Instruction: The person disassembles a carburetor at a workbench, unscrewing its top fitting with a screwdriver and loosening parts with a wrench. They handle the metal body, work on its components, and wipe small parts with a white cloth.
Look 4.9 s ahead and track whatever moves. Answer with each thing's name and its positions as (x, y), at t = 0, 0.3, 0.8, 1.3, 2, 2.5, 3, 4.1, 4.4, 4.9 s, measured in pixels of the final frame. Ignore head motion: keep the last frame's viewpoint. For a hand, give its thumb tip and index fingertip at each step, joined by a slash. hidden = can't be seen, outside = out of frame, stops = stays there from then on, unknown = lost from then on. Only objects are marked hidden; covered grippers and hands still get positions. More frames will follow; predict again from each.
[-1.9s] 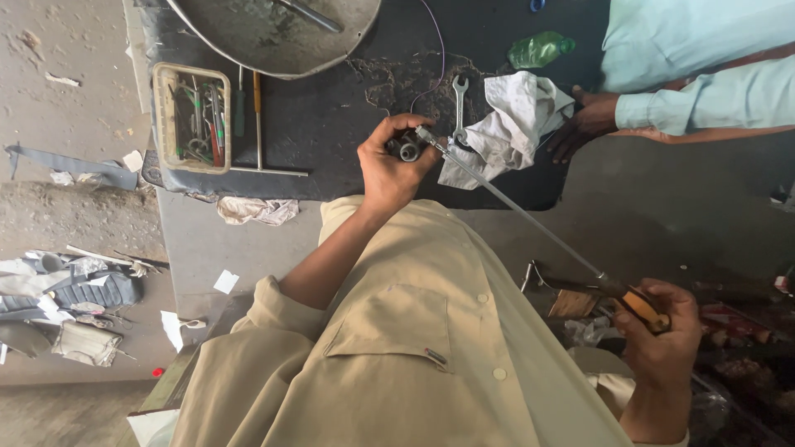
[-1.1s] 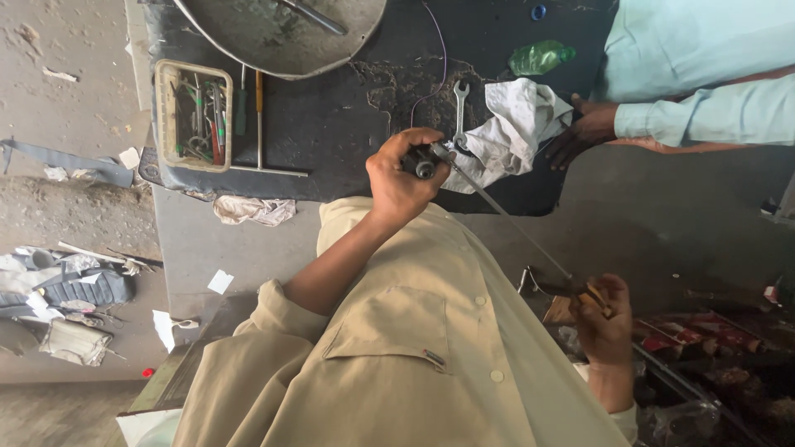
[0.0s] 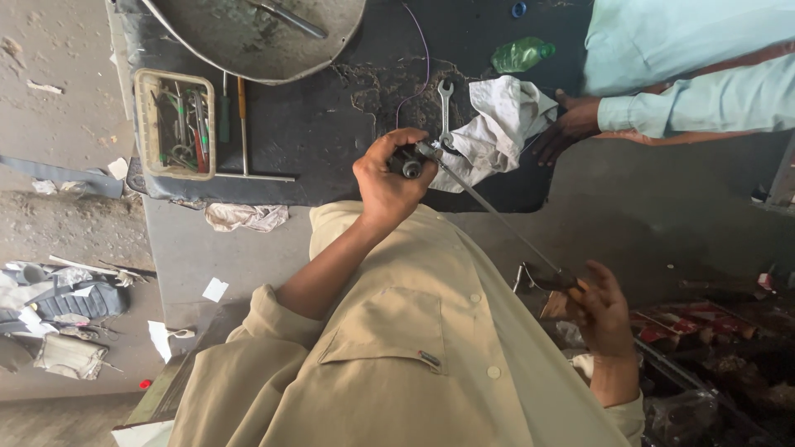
grey metal carburetor: (410, 160) (409, 160) (414, 162) (412, 160) (408, 156) (402, 156) (397, 154) (390, 152) stops
left hand: (427, 161)/(419, 137) (426, 160)/(418, 136) (430, 162)/(423, 139) (430, 158)/(420, 137) (427, 154)/(412, 134) (421, 154)/(404, 142) (417, 150)/(401, 138) (410, 150)/(393, 138) stops
right hand: (591, 294)/(577, 263) (608, 290)/(580, 271) (598, 288)/(581, 269) (595, 293)/(570, 277) (591, 297)/(563, 277) (584, 299)/(566, 277) (589, 295)/(571, 278) (591, 301)/(596, 275) (574, 297)/(583, 267) (580, 292)/(589, 269)

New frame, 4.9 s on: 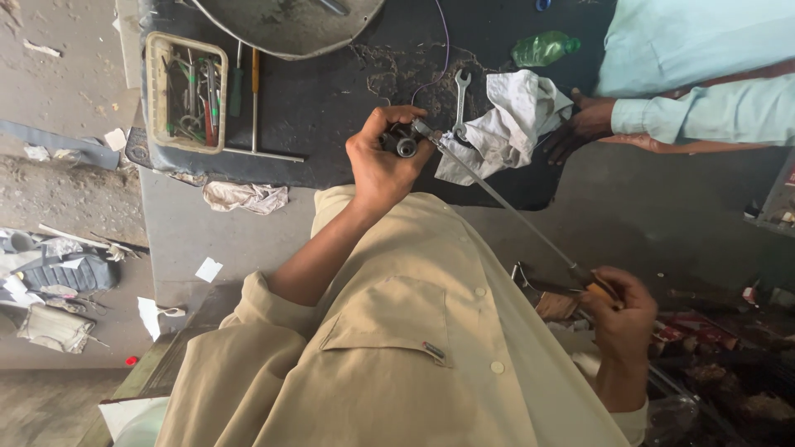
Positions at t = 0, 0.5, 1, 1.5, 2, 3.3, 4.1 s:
grey metal carburetor: (404, 139) (409, 149) (407, 159) (389, 158) (372, 168) (321, 49) (328, 44)
long orange-handled screwdriver: (524, 221) (513, 233) (612, 147) (539, 60) (449, 66) (422, 201) (438, 193)
left hand: (423, 139)/(407, 123) (432, 146)/(406, 130) (404, 158)/(403, 133) (379, 152)/(377, 133) (360, 171)/(374, 134) (366, 67)/(332, 37) (370, 60)/(336, 27)
right hand: (583, 291)/(592, 269) (551, 295)/(555, 271) (493, 193)/(495, 175) (463, 110)/(484, 81) (399, 132)/(405, 109) (458, 308)/(457, 269) (481, 286)/(473, 263)

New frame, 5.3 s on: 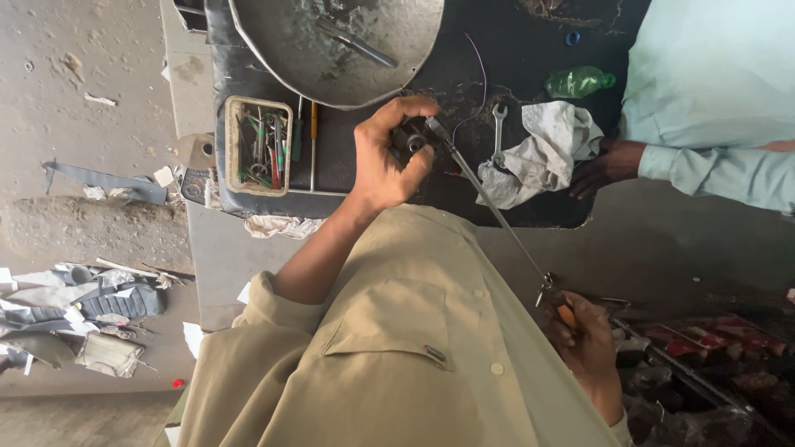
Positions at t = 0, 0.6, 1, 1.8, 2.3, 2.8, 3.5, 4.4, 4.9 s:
grey metal carburetor: (415, 137) (447, 171) (468, 181) (473, 191) (460, 191) (451, 187) (448, 190) (410, 166) (386, 151)
long orange-handled screwdriver: (512, 233) (508, 264) (510, 284) (516, 292) (519, 290) (522, 290) (520, 290) (654, 261) (567, 221)
left hand: (420, 150)/(428, 113) (416, 187)/(431, 164) (446, 202)/(452, 187) (450, 212)/(458, 197) (436, 215)/(445, 200) (427, 210)/(436, 192) (428, 210)/(437, 196) (392, 165)/(392, 149) (349, 136)/(365, 109)
right hand: (582, 300)/(558, 292) (543, 327)/(543, 305) (567, 343)/(549, 328) (555, 345)/(557, 324) (556, 348)/(560, 329) (566, 335)/(566, 314) (550, 346)/(551, 321) (519, 302)/(522, 299) (486, 165)/(473, 166)

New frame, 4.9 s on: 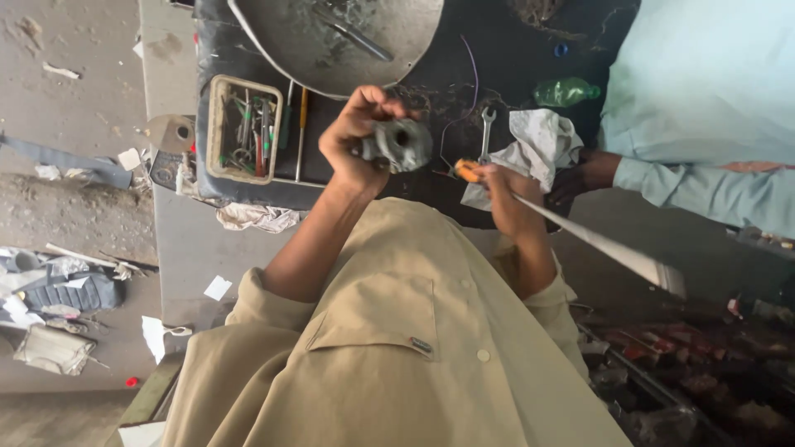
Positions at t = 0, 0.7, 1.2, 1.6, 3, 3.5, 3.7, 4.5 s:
grey metal carburetor: (397, 144) (419, 139) (406, 129) (400, 140) (423, 146) (430, 144) (420, 141) (367, 132)
long orange-handled screwdriver: (565, 223) (567, 170) (634, 149) (642, 193) (620, 186) (631, 194) (632, 173) (443, 91)
left hand: (362, 127)/(379, 100) (443, 174)/(429, 113) (426, 157)/(410, 96) (419, 167)/(401, 106) (445, 182)/(424, 114) (449, 182)/(438, 113) (443, 181)/(428, 114) (350, 128)/(368, 101)
right hand: (489, 165)/(475, 166) (484, 156)/(483, 156) (608, 132)/(636, 131) (564, 159)/(590, 149) (581, 187)/(593, 187) (567, 178)/(587, 185) (550, 173)/(565, 178) (423, 80)/(425, 77)

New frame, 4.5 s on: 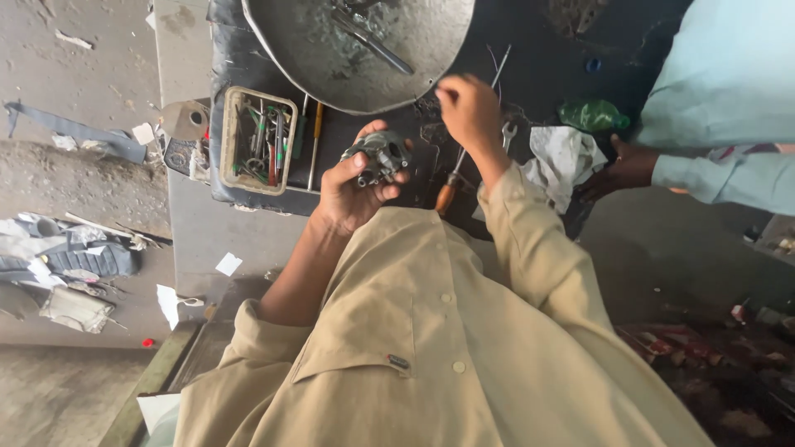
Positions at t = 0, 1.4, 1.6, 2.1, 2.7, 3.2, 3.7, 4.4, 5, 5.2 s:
grey metal carburetor: (379, 158) (439, 165) (467, 192) (502, 217) (487, 262) (481, 254) (484, 244) (475, 251) (488, 238) (492, 254)
white cloth: (559, 161) (559, 161) (559, 161) (559, 161) (546, 160) (537, 173) (547, 259) (523, 238) (505, 293) (555, 248)
small black cylindrical part: hidden hidden (512, 106) (511, 101) (487, 93) stops
left hand: (361, 156)/(382, 122) (432, 155)/(446, 136) (463, 185)/(472, 164) (486, 213)/(511, 186) (443, 249)/(522, 247) (444, 233)/(516, 239) (460, 227)/(516, 224) (478, 236)/(499, 239) (502, 268)/(513, 223) (501, 247)/(512, 235)
right hand: (439, 89)/(442, 86) (500, 125)/(505, 111) (491, 110)/(498, 98) (490, 105)/(505, 88) (540, 175)/(565, 164) (581, 175)/(573, 181) (576, 274)/(574, 275) (524, 276)/(540, 269) (510, 258)/(499, 253) (525, 256)/(514, 250)

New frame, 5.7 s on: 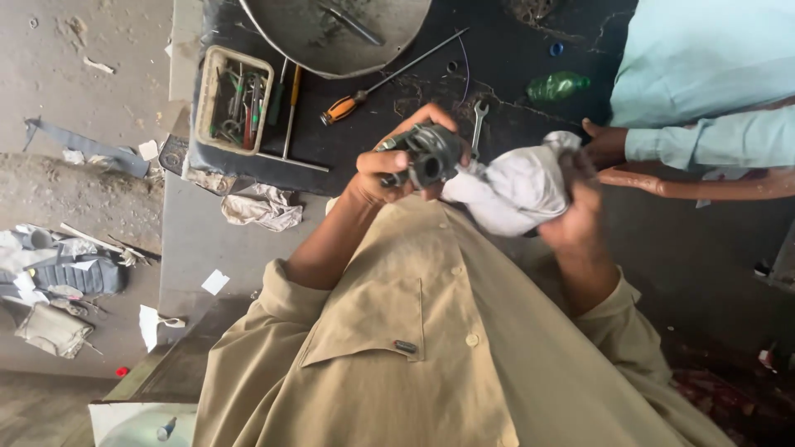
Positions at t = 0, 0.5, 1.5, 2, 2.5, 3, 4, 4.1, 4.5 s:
grey metal carburetor: (422, 155) (420, 177) (424, 174) (440, 173) (442, 150) (440, 150) (437, 147) (437, 143) (435, 140)
white cloth: (515, 186) (490, 180) stops
thin metal rod: hidden (541, 175) (541, 175) (535, 166) (623, 115) (485, 215) (470, 211) (466, 209) (463, 207)
left hand: (401, 156)/(451, 129) (379, 160)/(457, 163) (392, 153)/(457, 176) (412, 153)/(476, 172) (410, 131)/(475, 131) (403, 134)/(475, 128) (403, 127)/(472, 123) (400, 123)/(470, 122) (399, 120)/(469, 117)
right hand: (565, 160)/(554, 143) (498, 193)/(494, 187) (508, 157)/(508, 156) (527, 173)/(530, 178) (629, 137)/(636, 105) (480, 202)/(479, 198) (454, 217)/(458, 201) (453, 221)/(455, 201) (457, 225)/(458, 204)

